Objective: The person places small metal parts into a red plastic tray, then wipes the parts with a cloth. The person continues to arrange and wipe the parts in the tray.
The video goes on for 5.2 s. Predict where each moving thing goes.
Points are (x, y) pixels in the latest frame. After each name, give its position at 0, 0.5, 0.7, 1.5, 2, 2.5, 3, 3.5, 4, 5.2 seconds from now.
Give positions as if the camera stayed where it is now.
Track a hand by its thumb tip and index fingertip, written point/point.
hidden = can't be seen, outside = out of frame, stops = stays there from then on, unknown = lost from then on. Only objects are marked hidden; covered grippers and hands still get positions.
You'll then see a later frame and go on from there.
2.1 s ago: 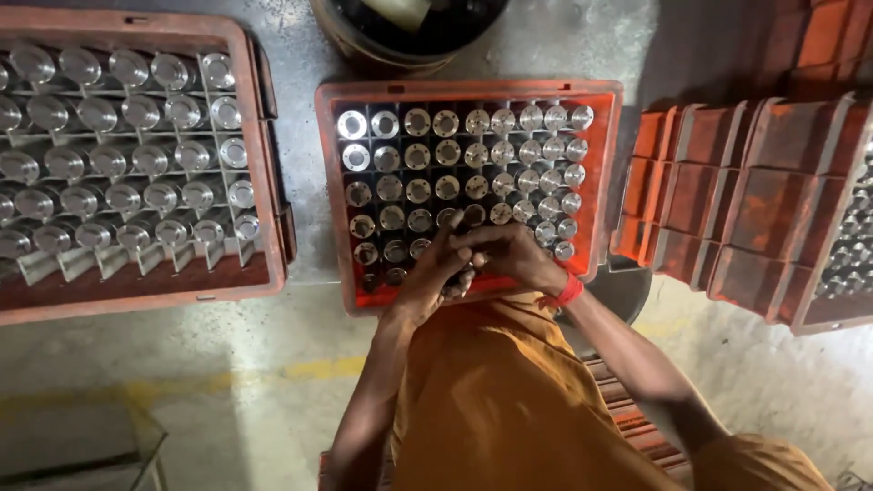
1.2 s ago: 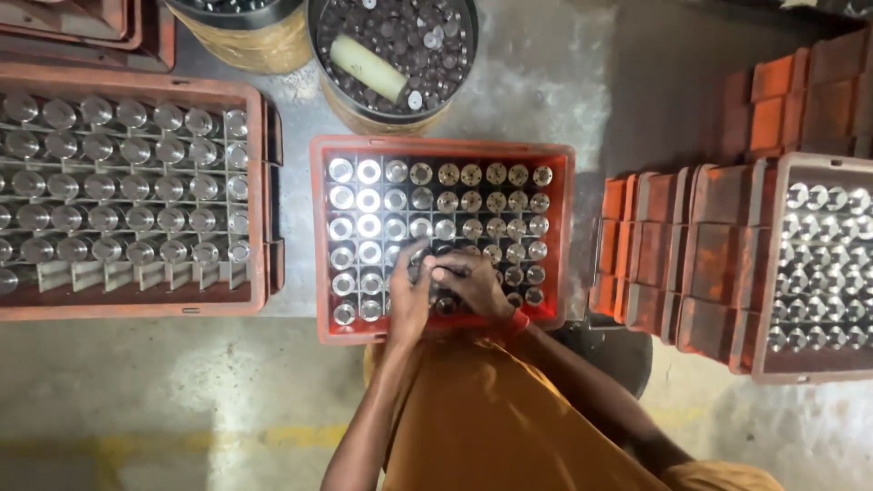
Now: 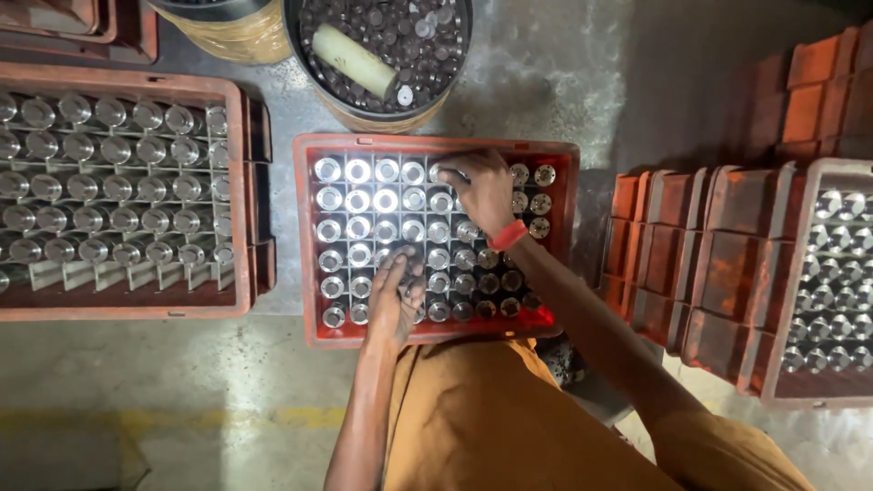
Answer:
handful of small dark caps: (408, 273) (406, 264) (428, 277) (447, 275) (423, 279) (422, 276) (422, 272) (409, 270) (418, 269) hidden
left hand: (403, 260)/(412, 250) (408, 246)/(413, 231) (436, 263)/(439, 251) (449, 267)/(447, 249) (411, 252)/(425, 263) (419, 255)/(437, 257) (423, 255)/(437, 251) (414, 261)/(416, 254) (431, 259)/(422, 240) (416, 44)/(399, 22)
right hand: (441, 173)/(446, 165) (439, 195)/(442, 181) (445, 270)/(438, 262) (457, 278)/(445, 270) (455, 228)/(459, 225) (467, 245)/(460, 235) (464, 250)/(460, 238) (464, 205)/(465, 203) (445, 263)/(436, 254) (539, 242)/(537, 231)

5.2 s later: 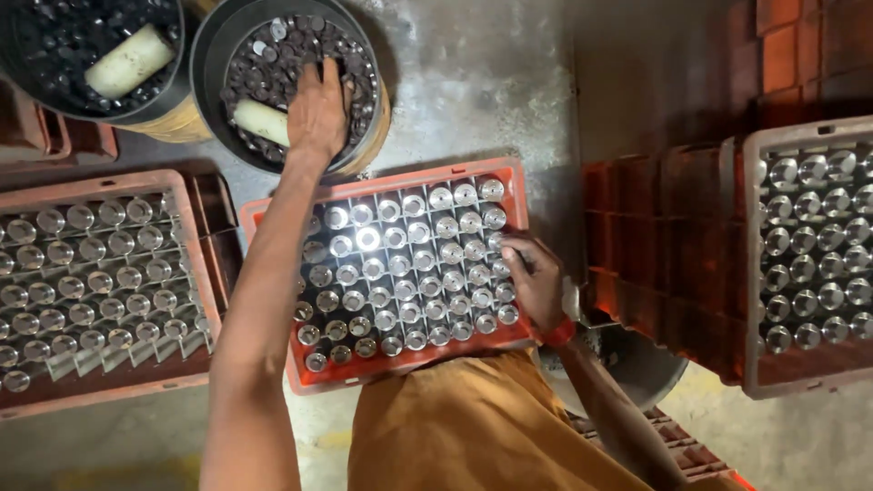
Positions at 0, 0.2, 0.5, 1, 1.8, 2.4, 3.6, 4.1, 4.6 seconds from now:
handful of small dark caps: hidden hidden (263, 68) (421, 277) (419, 310) (422, 314) (432, 311) (443, 299) (433, 292)
left hand: (352, 81)/(333, 63) (311, 36)/(307, 43) (224, 39)/(241, 30) (414, 250)/(426, 254) (412, 287)/(423, 291) (415, 294)/(427, 299) (424, 284)/(439, 295) (431, 272)/(449, 278) (423, 271)/(438, 260)
right hand: (505, 251)/(502, 241) (499, 256)/(498, 246) (489, 262)/(486, 253) (457, 277)/(452, 257) (466, 282)/(463, 275) (486, 267)/(482, 261) (452, 239)/(455, 233) (456, 258)/(457, 245) (446, 227)/(447, 212)

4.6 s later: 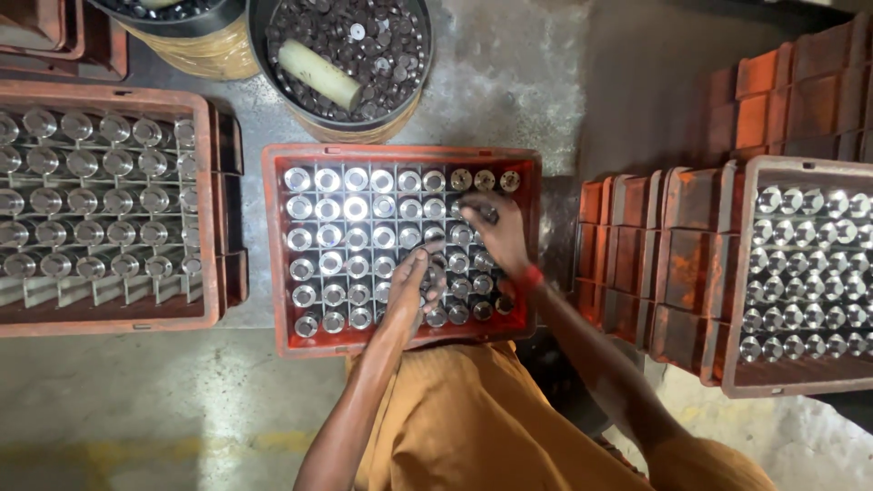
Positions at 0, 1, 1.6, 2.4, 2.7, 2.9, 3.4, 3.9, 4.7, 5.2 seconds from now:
handful of small dark caps: (431, 277) (436, 270) (433, 290) (434, 289) (442, 281) (447, 283) (434, 279) (446, 270) (453, 277) (423, 275)
left hand: (425, 253)/(440, 246) (447, 265)/(440, 240) (435, 269)/(438, 270) (432, 266)/(445, 264) (445, 267)/(450, 255) (456, 266)/(462, 258) (429, 256)/(449, 254) (455, 254)/(464, 247) (457, 272)/(461, 250) (429, 249)/(439, 246)
right hand: (454, 215)/(456, 201) (449, 276)/(441, 258) (485, 273)/(478, 264) (486, 236)/(482, 235) (483, 236)/(479, 230) (466, 267)/(458, 264) (526, 182)/(485, 185) (459, 264)/(450, 256) (466, 278)/(455, 261) (490, 268)/(488, 258)

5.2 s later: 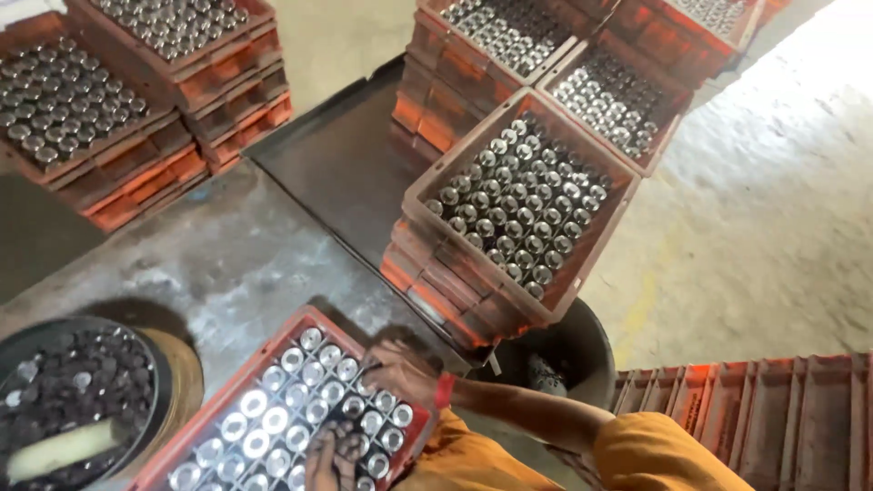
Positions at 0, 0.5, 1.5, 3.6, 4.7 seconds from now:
handful of small dark caps: (345, 447) (334, 455) (345, 436) hidden (326, 474)
left hand: (329, 424)/(335, 413) (319, 446)/(327, 432) (331, 421)/(347, 404) (80, 385)/(55, 379) (306, 458)/(318, 456)
right hand: (379, 388)/(368, 384) (379, 388)/(369, 380) (342, 353)/(340, 353) (337, 360)/(333, 348) (313, 319)/(325, 305)

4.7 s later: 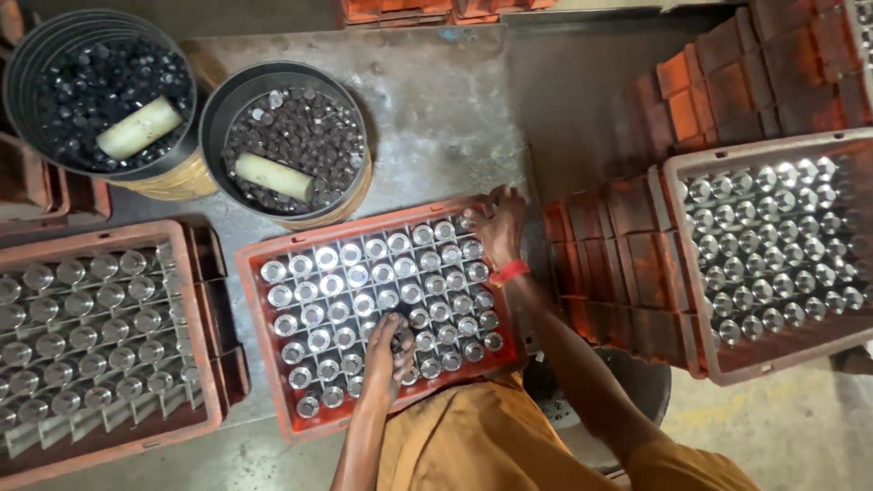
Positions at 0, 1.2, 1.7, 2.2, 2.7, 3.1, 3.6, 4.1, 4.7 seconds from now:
cream plastic cylinder: (274, 177) (282, 170) (427, 371) (442, 355) (465, 361) (529, 335) (524, 344) (506, 291) (494, 245)
left hand: (396, 319)/(405, 324) (299, 174)/(298, 138) (406, 344)/(438, 339) (412, 369)/(407, 356) (402, 372)/(421, 378) (272, 343)/(247, 344) (270, 345)/(255, 334) (285, 339)/(250, 341) (285, 336)/(245, 342)
right hand: (465, 216)/(484, 211) (484, 224)/(489, 209) (445, 368)/(446, 298) (449, 358)/(462, 311) (473, 367)/(475, 311) (524, 334)/(541, 292) (501, 356)/(496, 343) (503, 299)/(504, 289) (484, 242)/(492, 217)

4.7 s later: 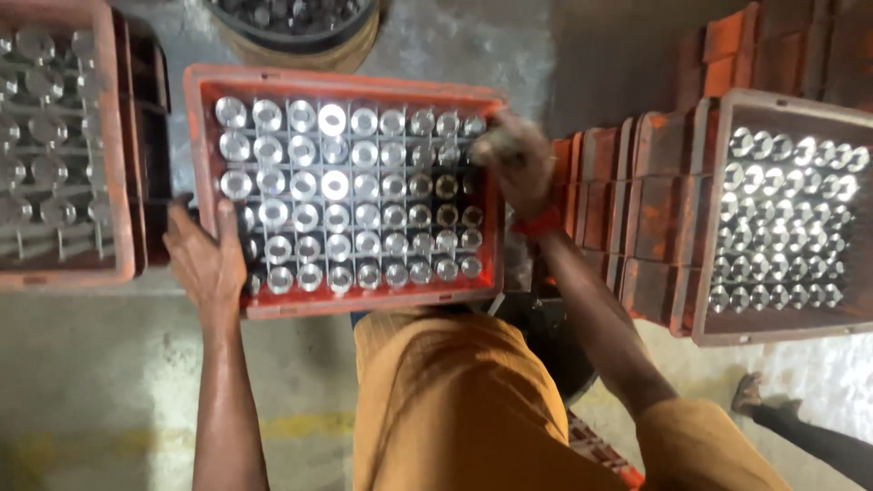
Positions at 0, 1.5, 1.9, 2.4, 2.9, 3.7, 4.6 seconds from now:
cream plastic cylinder: (501, 146) (486, 150) (471, 182) (481, 203) (499, 225) (453, 275) (400, 283)
left hand: (229, 200)/(179, 198) (234, 196)/(188, 191) (233, 195)/(186, 194) (232, 193)/(186, 189) (233, 189)/(185, 187) (230, 189)/(187, 188) (239, 202)/(202, 189)
right hand: (486, 147)/(505, 116) (475, 155)/(501, 125) (461, 186)/(474, 164) (468, 213)/(488, 190) (487, 241)/(487, 226) (437, 273)/(451, 261) (401, 290)/(393, 275)

